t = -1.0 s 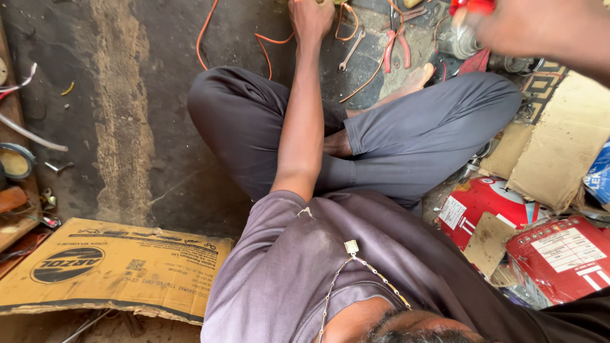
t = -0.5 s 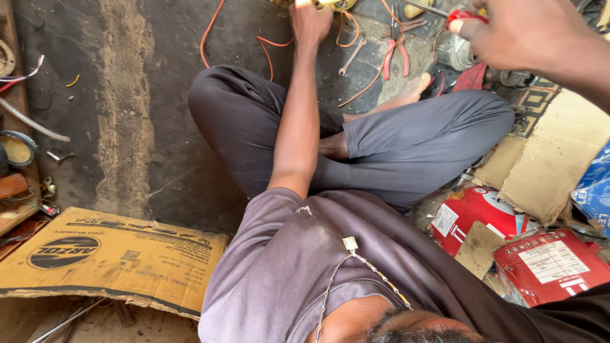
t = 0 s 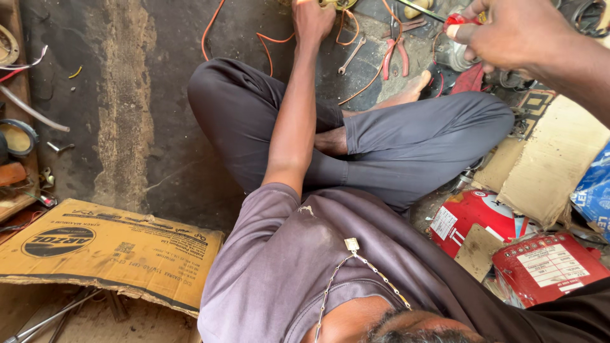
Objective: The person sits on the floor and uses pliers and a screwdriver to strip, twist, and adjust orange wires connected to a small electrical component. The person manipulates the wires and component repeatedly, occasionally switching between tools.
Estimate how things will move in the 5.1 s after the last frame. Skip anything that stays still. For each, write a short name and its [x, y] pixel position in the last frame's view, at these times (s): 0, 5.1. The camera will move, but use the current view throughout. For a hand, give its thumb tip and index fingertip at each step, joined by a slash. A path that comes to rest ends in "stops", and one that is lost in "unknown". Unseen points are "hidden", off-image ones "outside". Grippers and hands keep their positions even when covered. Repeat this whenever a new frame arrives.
right hand: [447, 37]/[466, 24] [466, 41]/[478, 16]

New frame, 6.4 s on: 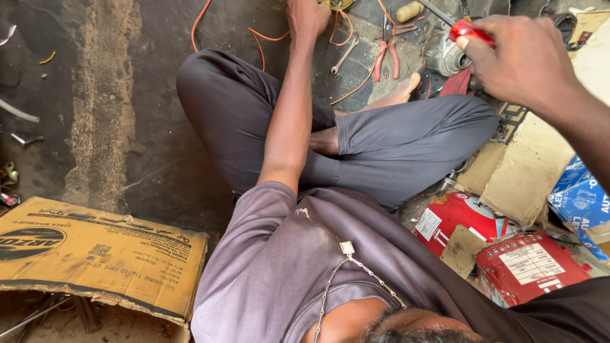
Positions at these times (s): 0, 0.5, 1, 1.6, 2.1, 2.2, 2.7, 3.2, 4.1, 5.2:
red-handled long screwdriver: [452, 24] [452, 58] [464, 71] [456, 80] [436, 71] [437, 65] [434, 55] [430, 52] [422, 35] [426, 37]
left hand: [323, 1]/outside [329, 5]/outside [330, 8]/[321, 9] [332, 2]/[327, 8] [329, 5]/[324, 11] [328, 6]/[322, 11] [327, 6]/[322, 11] [327, 6]/[319, 7] stops
right hand: [466, 44]/[472, 34] [471, 84]/[465, 76] [482, 107]/[479, 98] [471, 121]/[471, 110] [458, 107]/[466, 91] [457, 100]/[466, 84] [454, 85]/[456, 77] [451, 82]/[452, 70] [450, 59]/[463, 57] [442, 55]/[458, 54]

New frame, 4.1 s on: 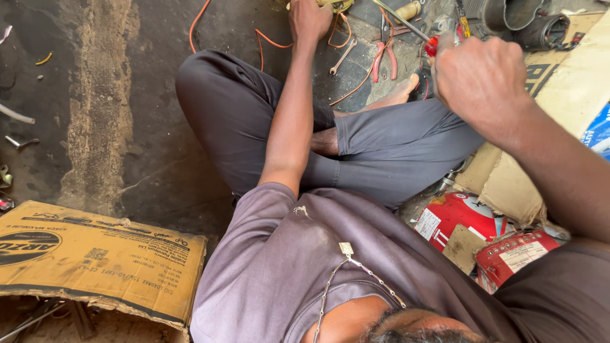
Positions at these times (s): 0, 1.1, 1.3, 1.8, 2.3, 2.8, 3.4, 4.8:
red-handled long screwdriver: [420, 34] [425, 36] [410, 50] [433, 79] [437, 111] [437, 112] [445, 105] [491, 109]
brass-coloured electrical component: [332, 4] [335, 8] [341, 9] [338, 7] [337, 9] [338, 11] [323, 11] [317, 25]
left hand: [326, 4]/outside outside/[316, 1] [329, 4]/[322, 4] [331, 7]/[320, 4] [331, 6]/[321, 8] [330, 9]/[326, 15] [329, 15]/[323, 20] [328, 21]/[324, 30]
right hand: [449, 59]/[462, 57] [440, 55]/[457, 53] [437, 71]/[454, 65] [462, 110]/[467, 97] [460, 141]/[461, 130] [459, 143]/[462, 132] [466, 146]/[470, 133] [485, 157]/[470, 150]

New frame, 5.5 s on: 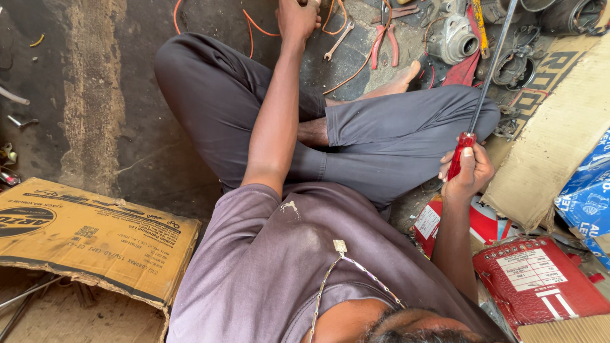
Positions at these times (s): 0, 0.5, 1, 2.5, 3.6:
red-handled long screwdriver: [484, 95] [484, 96] [483, 96] [400, 43] [399, 44]
brass-coloured electrical component: [304, 2] [304, 2] [303, 1] outside outside
left hand: outside/[312, 5] outside/[312, 5] outside/[308, 4] outside outside
right hand: [470, 148]/[458, 141] [471, 148]/[458, 141] [469, 148]/[458, 140] [417, 82]/[426, 82] [415, 86]/[425, 81]

